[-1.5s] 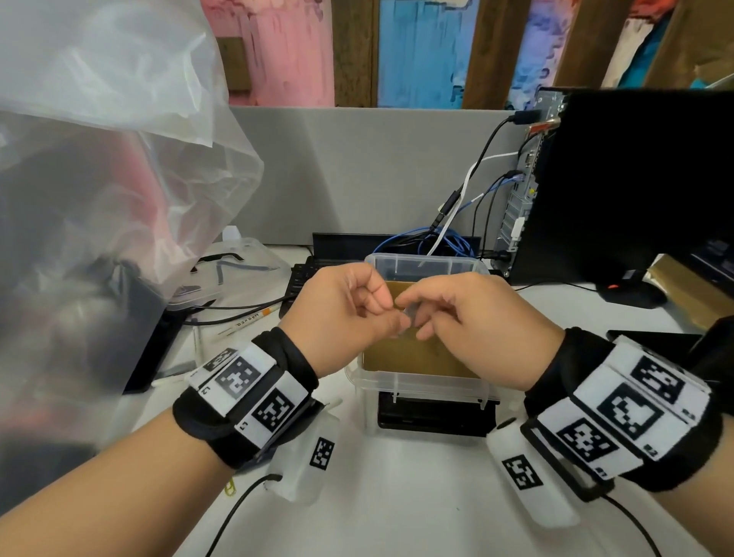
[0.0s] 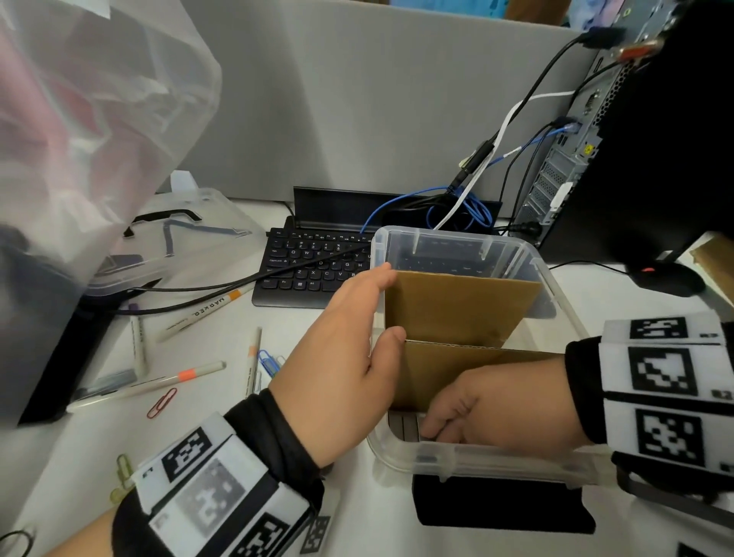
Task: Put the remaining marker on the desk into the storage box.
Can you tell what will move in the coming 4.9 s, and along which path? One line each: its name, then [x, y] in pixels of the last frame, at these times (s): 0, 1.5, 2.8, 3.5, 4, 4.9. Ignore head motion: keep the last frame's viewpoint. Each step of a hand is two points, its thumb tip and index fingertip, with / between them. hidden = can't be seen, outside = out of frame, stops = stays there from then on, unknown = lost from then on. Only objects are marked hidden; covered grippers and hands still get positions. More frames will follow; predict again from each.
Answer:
white marker with orange band: [149, 386] [149, 386] [173, 381] [215, 329] [326, 275] [461, 314]
white marker with pink band: hidden outside [241, 490] [256, 365] [345, 292] [461, 303]
thick dark gray marker: hidden outside [240, 473] [273, 384] [366, 304] [455, 286]
left hand: [402, 329]/[410, 264] [61, 486]/[97, 475] [133, 396]/[130, 384] [203, 374]/[209, 365] [290, 328]/[300, 330] [423, 393]/[387, 258]
right hand: [448, 426]/[419, 423] [245, 534]/[213, 528] [273, 470]/[247, 448] [233, 331]/[227, 323] [311, 248]/[309, 256] [450, 324]/[455, 306]

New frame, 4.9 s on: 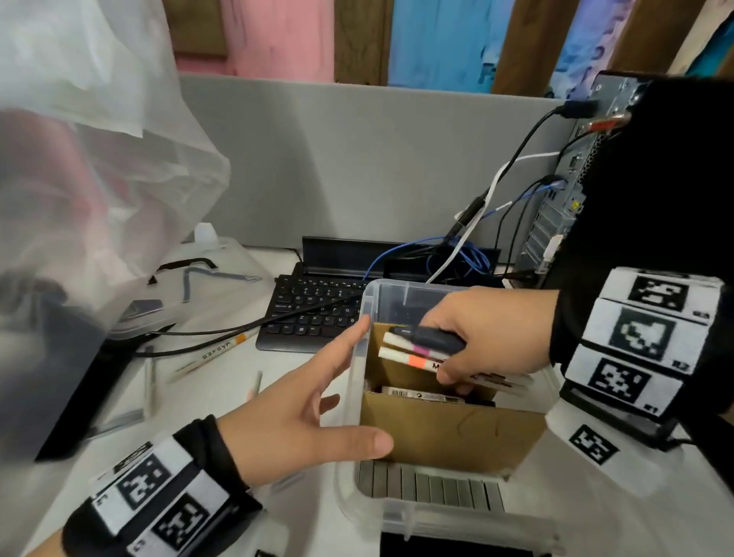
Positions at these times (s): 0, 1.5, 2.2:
clear plastic storage box with cardboard dividers: [459, 419] [495, 436] [483, 405]
white marker with pink band: [442, 356] hidden [455, 423]
thick dark gray marker: [436, 340] hidden [445, 418]
left hand: [390, 449]/[370, 313] [402, 454]/[376, 366] [362, 350]/[372, 303]
right hand: [429, 378]/[435, 359] [581, 367]/[577, 353] [592, 414]/[582, 357]

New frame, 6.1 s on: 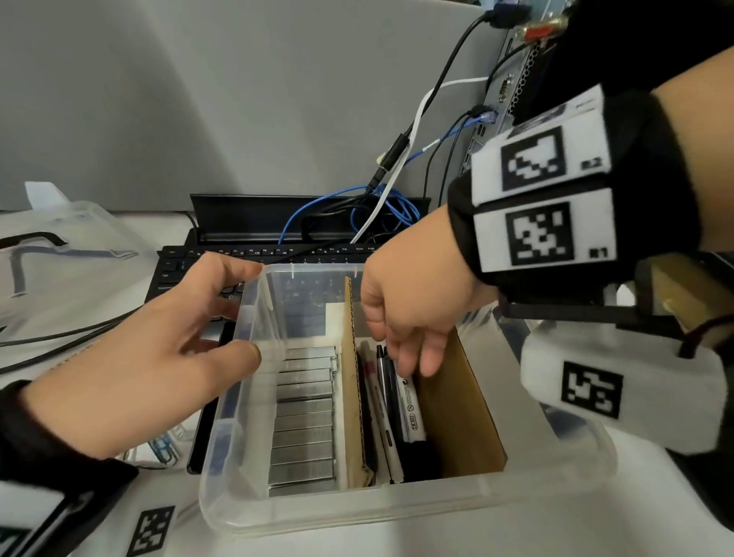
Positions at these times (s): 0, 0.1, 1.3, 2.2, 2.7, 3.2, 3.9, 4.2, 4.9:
white marker with pink band: [382, 416] [382, 416] hidden hidden hidden [432, 301] [315, 230] [263, 239] [284, 262]
thick dark gray marker: [366, 419] [366, 419] hidden hidden hidden [415, 328] [272, 256] [225, 259] [253, 271]
left hand: [260, 360]/[282, 274] [257, 360]/[279, 272] [275, 333]/[274, 263] [273, 330]/[272, 262] [273, 333]/[274, 266] [286, 307]/[278, 247] [351, 293]/[360, 261] [270, 300]/[280, 275] [268, 306]/[265, 312]

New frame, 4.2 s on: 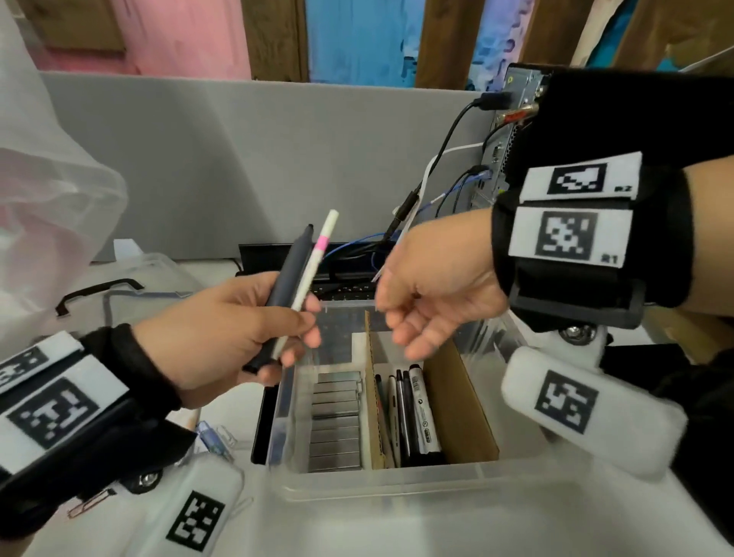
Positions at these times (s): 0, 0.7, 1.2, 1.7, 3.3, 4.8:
clear plastic storage box with cardboard dividers: [407, 413] [407, 413] [407, 413] [407, 413] [407, 413] [419, 400]
white marker with orange band: hidden hidden hidden hidden [396, 196] [409, 416]
white marker with pink band: [306, 283] [315, 300] [315, 298] [316, 297] [379, 167] [399, 420]
thick dark gray marker: [281, 299] [307, 306] [313, 306] [314, 307] [371, 230] [387, 419]
left hand: [315, 327]/[320, 309] [310, 333]/[308, 338] [310, 332]/[309, 335] [312, 331]/[311, 334] [398, 299]/[385, 277] [309, 353]/[315, 297]

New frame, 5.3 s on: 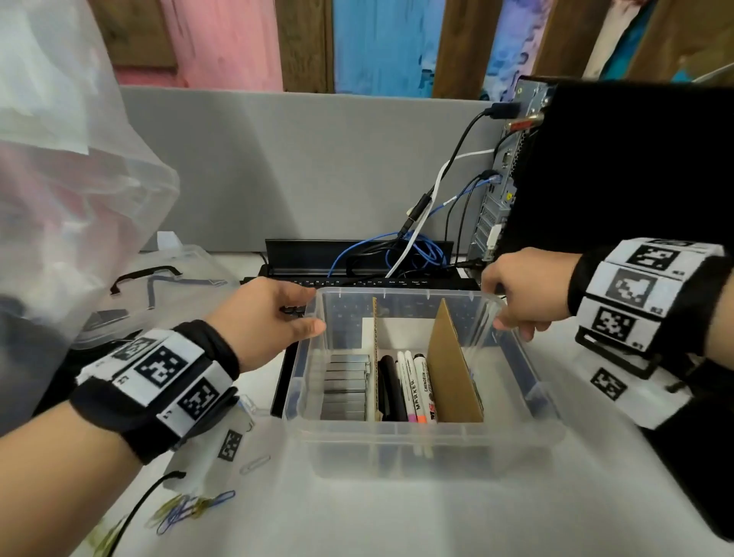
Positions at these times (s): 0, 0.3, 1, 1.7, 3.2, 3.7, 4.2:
clear plastic storage box with cardboard dividers: [416, 379] [409, 378] [406, 390] [410, 388] [371, 410] [365, 406] [365, 406]
left hand: [324, 323]/[316, 290] [310, 325]/[302, 292] [136, 507]/[128, 474] [310, 390]/[312, 385] [280, 349]/[293, 328] [124, 453]/[133, 439] [11, 543]/[22, 521]
right hand: [489, 323]/[486, 295] [479, 312]/[482, 283] [227, 486]/[225, 471] [505, 310]/[488, 281] [444, 396]/[480, 415] [194, 495]/[202, 512] outside/[222, 554]

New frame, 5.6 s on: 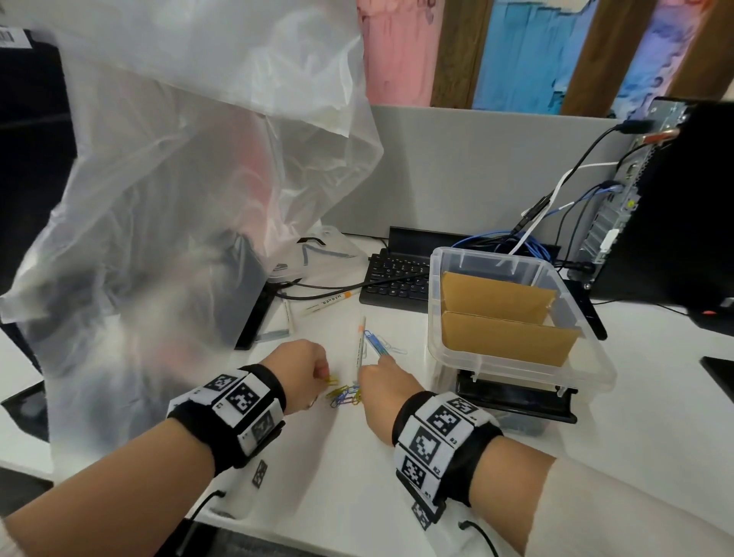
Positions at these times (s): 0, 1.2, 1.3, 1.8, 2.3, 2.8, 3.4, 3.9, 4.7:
bunch of mostly yellow paper clips: [325, 382] [330, 373] [329, 373] [321, 368] [386, 297] [523, 295] hidden hidden hidden
bunch of blue and yellow paper clips: [346, 395] [358, 398] [359, 397] [363, 400] [414, 321] [525, 324] hidden hidden hidden
left hand: [323, 377]/[325, 380] [321, 387]/[323, 381] [320, 387]/[322, 384] [316, 378]/[323, 376] [374, 308]/[381, 307] [504, 312]/[518, 309] [468, 301]/[470, 295] [358, 379]/[346, 368] [324, 374]/[329, 377]
right hand: [379, 394]/[367, 384] [380, 389]/[374, 385] [382, 393]/[374, 388] [383, 390]/[377, 389] [427, 303]/[426, 315] [540, 317]/[538, 322] [524, 322]/[530, 328] [366, 363]/[349, 355] [393, 380]/[389, 375]

